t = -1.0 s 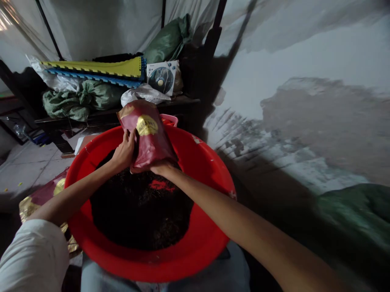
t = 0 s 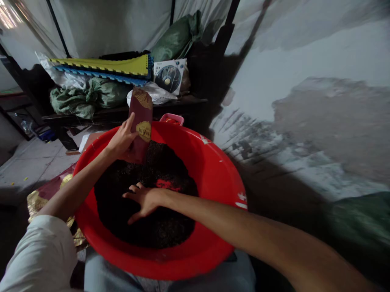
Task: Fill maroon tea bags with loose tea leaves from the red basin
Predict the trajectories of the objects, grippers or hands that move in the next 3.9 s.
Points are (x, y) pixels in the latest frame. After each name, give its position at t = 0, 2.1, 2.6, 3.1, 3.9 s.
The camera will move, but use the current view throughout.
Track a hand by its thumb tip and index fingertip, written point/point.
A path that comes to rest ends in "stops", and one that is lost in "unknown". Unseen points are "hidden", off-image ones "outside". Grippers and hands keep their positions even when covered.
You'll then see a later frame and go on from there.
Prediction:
maroon and gold tea bag: (141, 127) (138, 152) (138, 154) (137, 152) (141, 156)
left hand: (135, 136)/(140, 133) (147, 161)/(145, 162) (148, 164)/(146, 165) (148, 160)/(148, 161) (151, 161)/(150, 163)
right hand: (129, 229)/(122, 196) (148, 195)/(140, 179) unknown

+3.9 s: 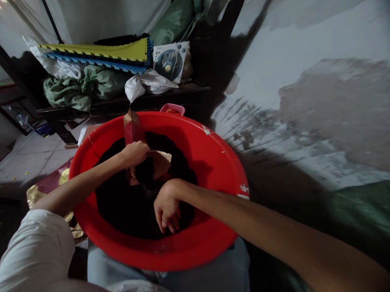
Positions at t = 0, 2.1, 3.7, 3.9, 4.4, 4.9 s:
maroon and gold tea bag: (139, 148) hidden (147, 131) (144, 116) (147, 117) (149, 118)
right hand: (165, 235)/(166, 235) (135, 172)/(134, 171) (163, 143)/(161, 144) (168, 130)/(165, 136) (144, 192)/(147, 176) (141, 203)/(136, 189)

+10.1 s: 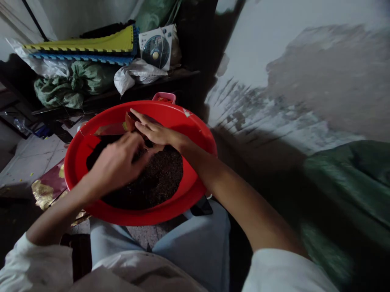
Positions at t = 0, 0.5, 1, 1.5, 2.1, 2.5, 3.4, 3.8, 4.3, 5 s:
maroon and gold tea bag: (125, 130) (134, 134) (134, 121) (127, 116) (127, 122) (127, 123) (120, 131) (127, 131) (129, 131) (131, 134)
left hand: (149, 152)/(142, 151) (131, 131)/(131, 130) (117, 125)/(121, 120) (106, 120)/(108, 116) (111, 125)/(114, 123) (113, 125)/(115, 123) (99, 116)/(100, 114) (107, 120)/(109, 118) (107, 123)/(110, 119) (117, 126)/(120, 125)
right hand: (135, 123)/(130, 109) (136, 121)/(130, 108) (132, 203)/(119, 187) (128, 180)/(120, 177) (138, 126)/(137, 120) (138, 122)/(135, 115) (152, 178)/(150, 167) (142, 203)/(132, 188) (126, 183)/(116, 173) (129, 134)/(130, 124)

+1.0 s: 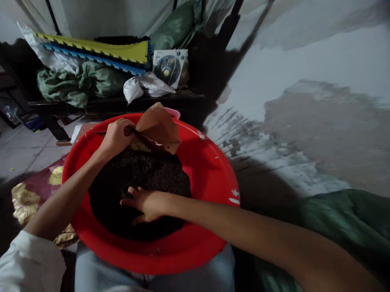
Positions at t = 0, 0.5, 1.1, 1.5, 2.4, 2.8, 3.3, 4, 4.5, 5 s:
maroon and gold tea bag: (152, 134) (145, 128) (143, 134) (144, 135) (133, 141) (141, 143) (142, 144) (145, 147) (140, 137) (136, 133)
left hand: (133, 135)/(137, 130) (120, 127)/(123, 123) (126, 134)/(129, 132) (128, 135)/(130, 133) (113, 121)/(113, 120) (122, 127)/(123, 126) (121, 131)/(125, 127) (132, 136)/(135, 135) (124, 128)/(126, 128) (109, 112)/(105, 115)
right hand: (135, 228)/(121, 205) (135, 200)/(125, 195) (158, 141)/(156, 134) (157, 137)/(155, 128) (158, 199)/(155, 184) (147, 230)/(134, 206) (135, 206)/(124, 190) (146, 148)/(146, 136) (167, 132)/(163, 119) (159, 152)/(159, 138)

